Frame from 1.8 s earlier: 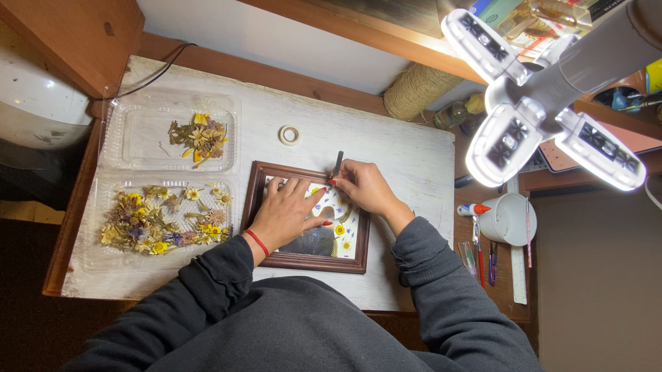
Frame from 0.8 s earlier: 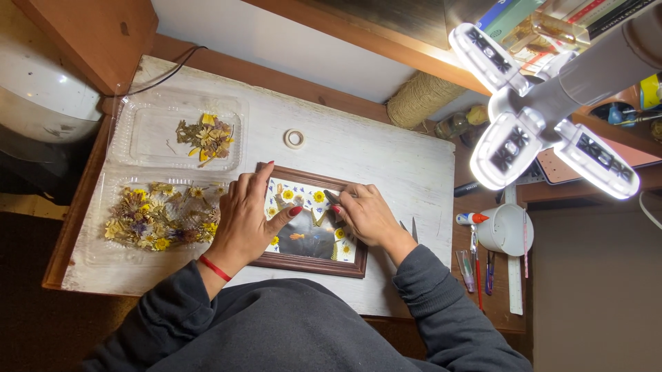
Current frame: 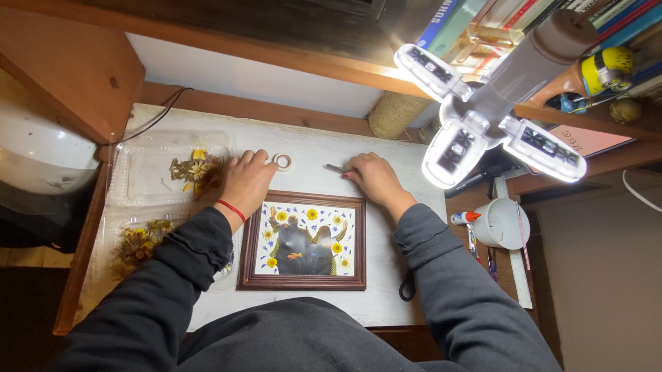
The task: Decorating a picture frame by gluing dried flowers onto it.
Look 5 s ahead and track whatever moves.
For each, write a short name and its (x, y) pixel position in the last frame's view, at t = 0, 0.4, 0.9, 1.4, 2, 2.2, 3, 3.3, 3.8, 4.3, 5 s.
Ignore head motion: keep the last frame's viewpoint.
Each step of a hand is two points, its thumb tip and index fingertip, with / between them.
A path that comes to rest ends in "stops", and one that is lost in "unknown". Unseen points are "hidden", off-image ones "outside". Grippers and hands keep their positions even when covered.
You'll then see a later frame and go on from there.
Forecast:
small roll of white tape: (281, 161) (284, 161) (313, 205) (305, 285) (299, 319) (305, 323) (310, 332) (311, 330) (310, 329) (313, 331) (312, 325)
left hand: (263, 174)/(275, 168) (277, 170)/(284, 165) (302, 210)/(307, 208) (303, 310)/(312, 300) (302, 353)/(306, 335) (303, 354)/(306, 345) (312, 371)/(311, 359) (310, 369)/(311, 356) (309, 360)/(309, 342) (320, 361)/(320, 335) (316, 349)/(319, 324)
right hand: (345, 175)/(348, 170) (348, 173)/(348, 168) (325, 214)/(322, 192) (316, 284)/(311, 273) (307, 343)/(311, 340) (311, 352)/(318, 343) (321, 351)/(322, 350) (319, 352)/(325, 349) (318, 352)/(320, 348) (343, 315)/(348, 300) (415, 305)/(434, 286)

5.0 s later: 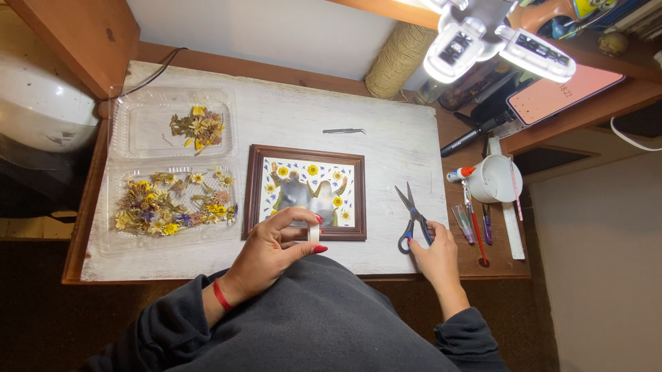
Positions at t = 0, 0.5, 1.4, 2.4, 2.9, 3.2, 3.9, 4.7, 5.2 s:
small roll of white tape: (313, 235) (313, 235) (312, 240) (311, 243) (304, 213) (286, 134) (287, 101) stops
blue-handled scissors: (416, 215) (394, 240) (379, 237) (370, 241) (385, 241) (417, 210) (417, 199) (426, 195) (426, 195)
left hand: (318, 248)/(320, 225) (318, 249)/(321, 226) (318, 252)/(323, 230) (317, 256)/(321, 235) (309, 231)/(313, 200) (297, 145)/(297, 126) (295, 114)/(295, 96) (335, 194)/(355, 173) (340, 199)/(359, 178)
right hand: (412, 239)/(430, 221) (413, 257)/(400, 225) (399, 260)/(382, 230) (393, 261)/(376, 235) (387, 259)/(373, 234) (416, 229)/(426, 213) (414, 219)/(422, 208) (363, 188)/(348, 184) (368, 195)/(352, 191)

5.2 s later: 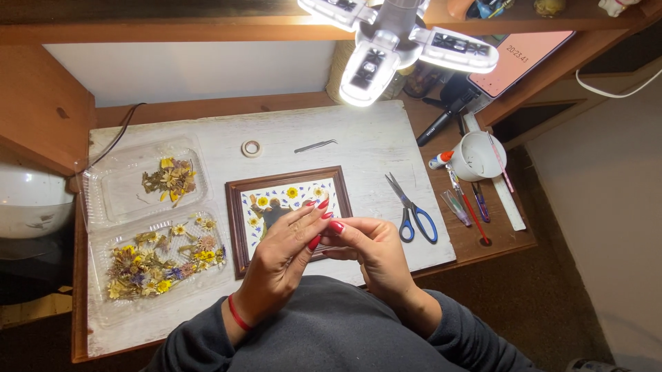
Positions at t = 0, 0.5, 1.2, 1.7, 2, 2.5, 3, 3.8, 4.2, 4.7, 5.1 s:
left hand: (314, 243)/(327, 218) (312, 244)/(325, 219) (310, 242)/(325, 218) (310, 244)/(325, 219) (312, 242)/(327, 219) (291, 222)/(324, 221) (283, 214)/(336, 236) (287, 218)/(332, 239) (281, 217)/(312, 216) (273, 215)/(308, 212) (268, 211)/(310, 210)
right hand: (343, 226)/(328, 224) (340, 226)/(324, 224) (339, 224)/(324, 222) (339, 224)/(325, 221) (340, 224)/(326, 222) (350, 224)/(353, 211) (340, 244)/(350, 230) (342, 243)/(359, 231) (384, 208)/(397, 205) (386, 206)/(390, 202) (344, 208)/(339, 204)

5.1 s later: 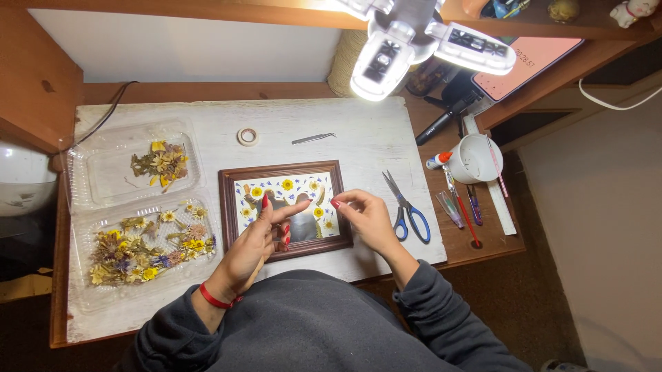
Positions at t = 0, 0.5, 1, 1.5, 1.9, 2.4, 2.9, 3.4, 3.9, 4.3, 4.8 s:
metal tweezers: (312, 137) (312, 137) (307, 126) (324, 136) (313, 143) (308, 146) (308, 148) (305, 148) (305, 147) (304, 118) (298, 115)
left hand: (263, 203)/(306, 205) (236, 200)/(268, 192) (289, 227)/(288, 199) (306, 225)/(298, 189) (308, 221)/(300, 185) (304, 222)/(297, 188) (308, 222)/(303, 188) (303, 223)/(296, 189) (297, 222)/(292, 190) (291, 225)/(286, 196) (257, 198)/(272, 184)
right hand: (340, 205)/(334, 200) (329, 143)/(326, 131) (325, 134)/(323, 129) (325, 150)/(325, 150) (314, 158)/(318, 161) (312, 161)/(316, 164) (313, 163)/(316, 165) (309, 164)/(315, 164) (311, 163)/(315, 164) (316, 131)/(318, 129) (310, 132)/(315, 128)

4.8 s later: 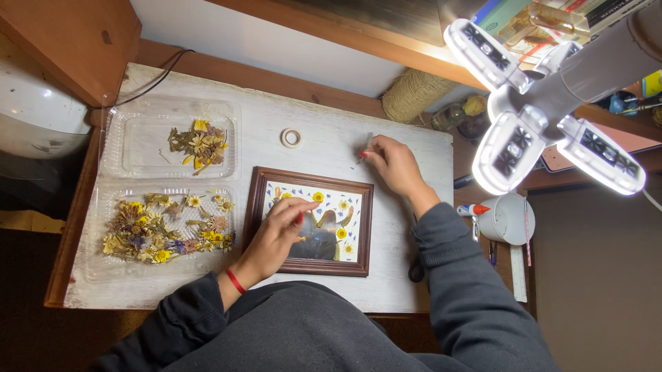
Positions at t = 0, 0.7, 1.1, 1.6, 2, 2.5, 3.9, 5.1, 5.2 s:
metal tweezers: (366, 148) (379, 193) (382, 195) (381, 196) (386, 196) (382, 197) (382, 197) (370, 177) (366, 177)
left hand: (303, 224)/(318, 208) (292, 208)/(338, 197) (293, 208)/(339, 200) (299, 209)/(339, 201) (303, 212)/(340, 202) (301, 210)/(341, 203) (301, 210)/(341, 206) (325, 232)/(328, 213) (328, 232)/(331, 211)
right hand: (363, 159)/(369, 155) (367, 199)/(367, 193) (367, 200)/(366, 193) (361, 200)/(366, 195) (364, 201)/(371, 196) (359, 203)/(365, 198) (360, 203)/(363, 200) (357, 188)/(360, 183) (354, 190)/(357, 187)

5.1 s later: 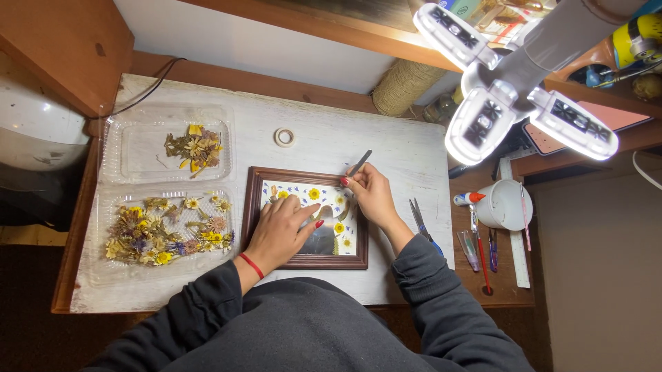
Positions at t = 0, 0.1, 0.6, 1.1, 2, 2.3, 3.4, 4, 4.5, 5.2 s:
left hand: (315, 225)/(317, 206) (318, 224)/(320, 204) (326, 227)/(325, 202) (330, 227)/(325, 199) stops

